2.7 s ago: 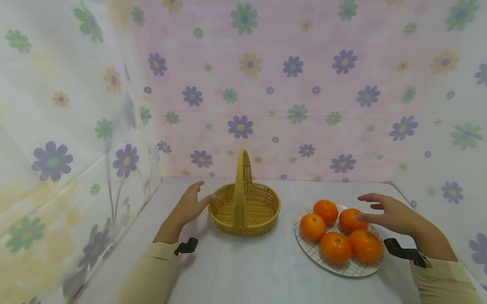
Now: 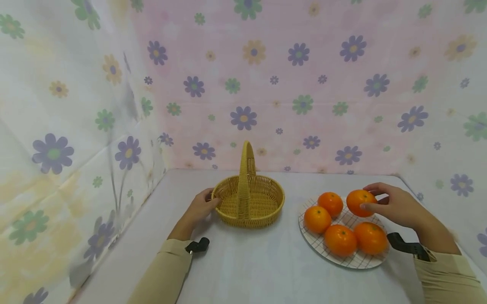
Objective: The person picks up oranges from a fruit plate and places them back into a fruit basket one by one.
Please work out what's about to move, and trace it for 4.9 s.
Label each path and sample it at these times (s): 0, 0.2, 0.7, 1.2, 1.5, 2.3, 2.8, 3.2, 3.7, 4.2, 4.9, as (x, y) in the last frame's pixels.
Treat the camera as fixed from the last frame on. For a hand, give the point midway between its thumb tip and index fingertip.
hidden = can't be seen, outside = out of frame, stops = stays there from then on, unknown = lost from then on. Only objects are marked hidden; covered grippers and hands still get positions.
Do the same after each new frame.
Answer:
orange: (361, 203) (360, 201) (347, 201) (326, 186) (315, 178) (282, 185) (271, 191) (263, 199) (257, 204) (252, 207) (250, 207)
right hand: (355, 198) (354, 196) (341, 197) (322, 182) (311, 174) (276, 182) (265, 187) (256, 195) (250, 202) (250, 206) (252, 207)

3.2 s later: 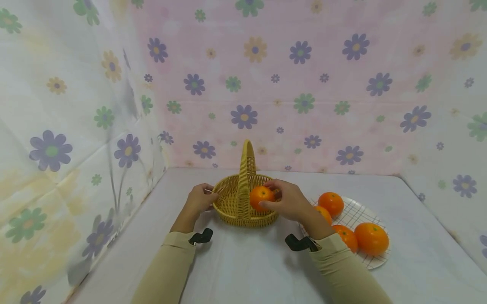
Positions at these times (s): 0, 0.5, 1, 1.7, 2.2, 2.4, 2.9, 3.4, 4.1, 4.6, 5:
orange: (263, 198) (257, 203) (252, 206) stops
right hand: (256, 195) (250, 201) (249, 205) (252, 207) (263, 197) (272, 191) (298, 179) (312, 182) (320, 193) (322, 198) (323, 200)

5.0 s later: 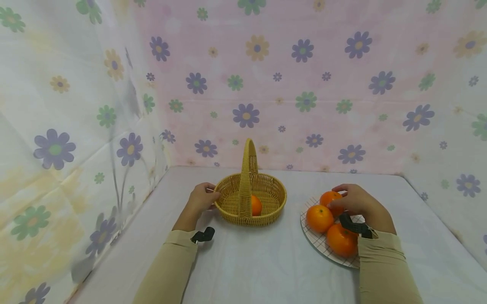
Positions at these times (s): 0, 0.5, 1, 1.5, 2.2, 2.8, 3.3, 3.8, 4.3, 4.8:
orange: (332, 203) (332, 200) (329, 193) (322, 185) (309, 179) (296, 184) (286, 187) (276, 191) (273, 193) (270, 197)
right hand: (325, 199) (324, 197) (321, 188) (315, 181) (302, 175) (288, 180) (278, 184) (269, 189) (266, 192) (263, 195)

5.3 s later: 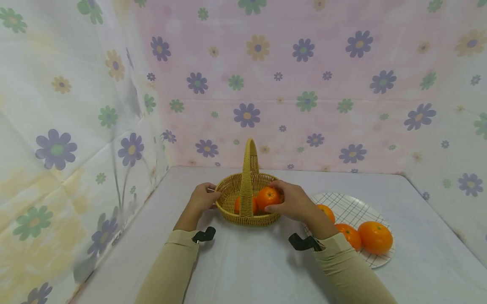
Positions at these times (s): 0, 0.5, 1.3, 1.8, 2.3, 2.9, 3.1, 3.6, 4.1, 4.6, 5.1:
orange: (269, 199) (263, 202) (258, 204) stops
right hand: (262, 197) (257, 201) (251, 204) (251, 205) (251, 204) (251, 205) (251, 205) (256, 204) (263, 197) (267, 195) (278, 195)

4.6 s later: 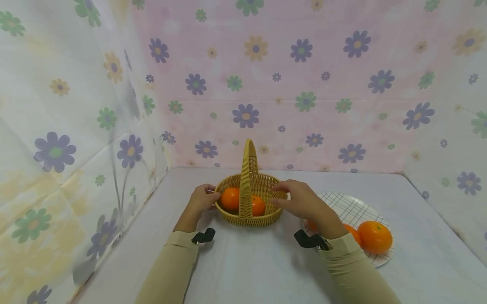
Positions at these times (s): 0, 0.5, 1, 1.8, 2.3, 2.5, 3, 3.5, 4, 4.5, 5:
orange: (314, 224) (314, 224) (314, 224) (314, 224) (314, 224) (314, 224) (321, 219) (324, 215) (320, 208) (314, 197) (301, 190)
right hand: (267, 195) (277, 195) (294, 194) (313, 198) (313, 206) (312, 209) (311, 215) (313, 211) (310, 204) (305, 193) (292, 187)

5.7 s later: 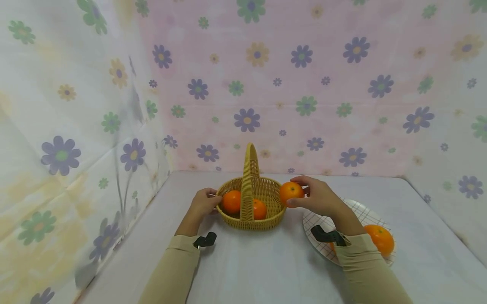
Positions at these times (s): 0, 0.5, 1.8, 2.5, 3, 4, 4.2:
orange: (291, 194) (287, 193) (275, 198) (269, 205) (266, 207) stops
right hand: (283, 191) (279, 191) (268, 195) (262, 203) (261, 205) stops

